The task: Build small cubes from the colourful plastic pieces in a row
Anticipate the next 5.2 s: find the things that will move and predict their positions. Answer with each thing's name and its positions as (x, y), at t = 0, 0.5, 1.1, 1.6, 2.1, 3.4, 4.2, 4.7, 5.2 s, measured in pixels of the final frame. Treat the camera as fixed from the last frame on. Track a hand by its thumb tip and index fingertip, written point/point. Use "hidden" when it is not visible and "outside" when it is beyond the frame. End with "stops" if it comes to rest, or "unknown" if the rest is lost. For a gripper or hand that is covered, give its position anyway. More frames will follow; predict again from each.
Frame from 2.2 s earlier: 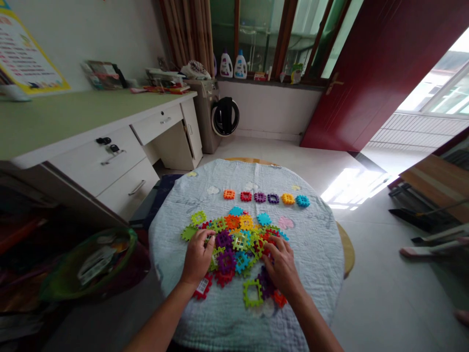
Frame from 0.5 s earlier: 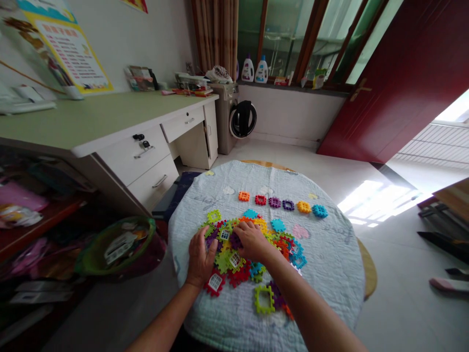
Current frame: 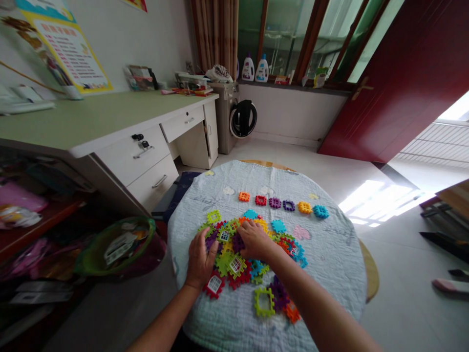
purple window tile: (238, 241) (268, 234) (267, 233) (277, 212) (274, 200) stops
left hand: (215, 243)/(210, 229) (216, 243)/(211, 229) (217, 243)/(212, 229) (217, 241)/(213, 228) (214, 226)/(210, 217) (214, 224)/(211, 220) (243, 250)/(240, 224) (249, 244)/(253, 221) (231, 221)/(230, 207)
right hand: (242, 252)/(238, 237) (270, 243)/(266, 231) (265, 242)/(267, 234) (277, 220)/(276, 207) (275, 207)/(275, 198) (291, 223)/(291, 213) (302, 240)/(300, 241) stops

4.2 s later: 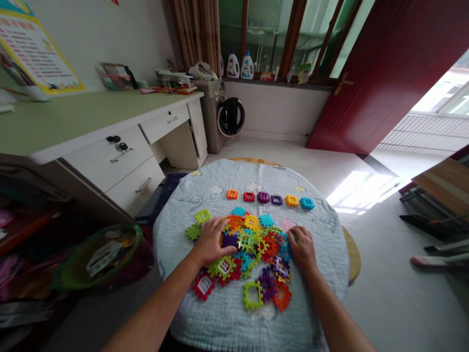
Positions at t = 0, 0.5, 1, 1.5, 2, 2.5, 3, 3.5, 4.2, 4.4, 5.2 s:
yellow tile: (251, 222) (251, 222) (251, 222) (251, 222) (251, 222) (251, 222) (251, 222) (251, 222) (251, 222) (251, 222) (260, 218)
red tile with white window: (204, 285) (204, 285) (204, 285) (204, 285) (204, 285) (204, 296) (210, 280) stops
left hand: (231, 247)/(228, 221) (237, 241)/(241, 217) (217, 220)/(217, 206) (202, 220)/(202, 216) (206, 237)/(207, 222) (224, 278)/(225, 241) (216, 246)/(215, 228) (229, 210)/(227, 205) (222, 248)/(223, 229) (209, 310)/(219, 256) (208, 220)/(208, 217)
right hand: (289, 232)/(288, 233) (288, 233)/(288, 232) (288, 233)/(288, 232) (289, 233)/(288, 233) (289, 233)/(289, 233) (289, 233)/(288, 233) (291, 233)/(288, 234) (289, 234)/(288, 234) (290, 233)/(288, 234) (289, 233)/(288, 234) (260, 219)/(256, 215)

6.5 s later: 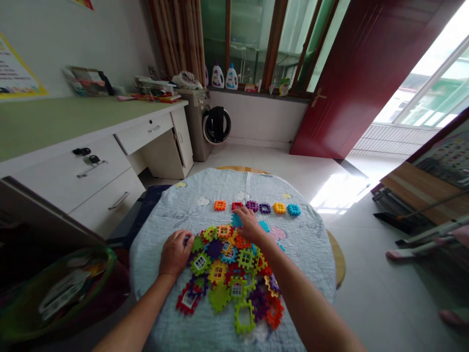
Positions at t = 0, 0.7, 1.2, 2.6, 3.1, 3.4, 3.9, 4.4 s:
solid light blue tile: (237, 220) (263, 226) (261, 227) (293, 208) stops
right hand: (241, 228)/(234, 212) (268, 234)/(258, 220) (265, 234)/(257, 223) (297, 215)/(291, 203) (291, 227)/(293, 217) (285, 237)/(284, 234) (282, 234)/(279, 232) (256, 234)/(249, 221)

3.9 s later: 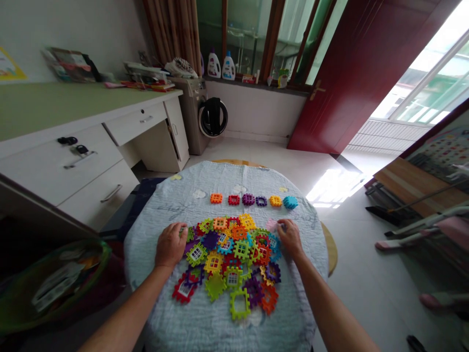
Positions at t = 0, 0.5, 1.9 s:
yellow tile: (247, 221) (249, 221) (269, 226)
right hand: (278, 226)/(275, 224) (252, 226)/(245, 214) (272, 223)/(271, 219)

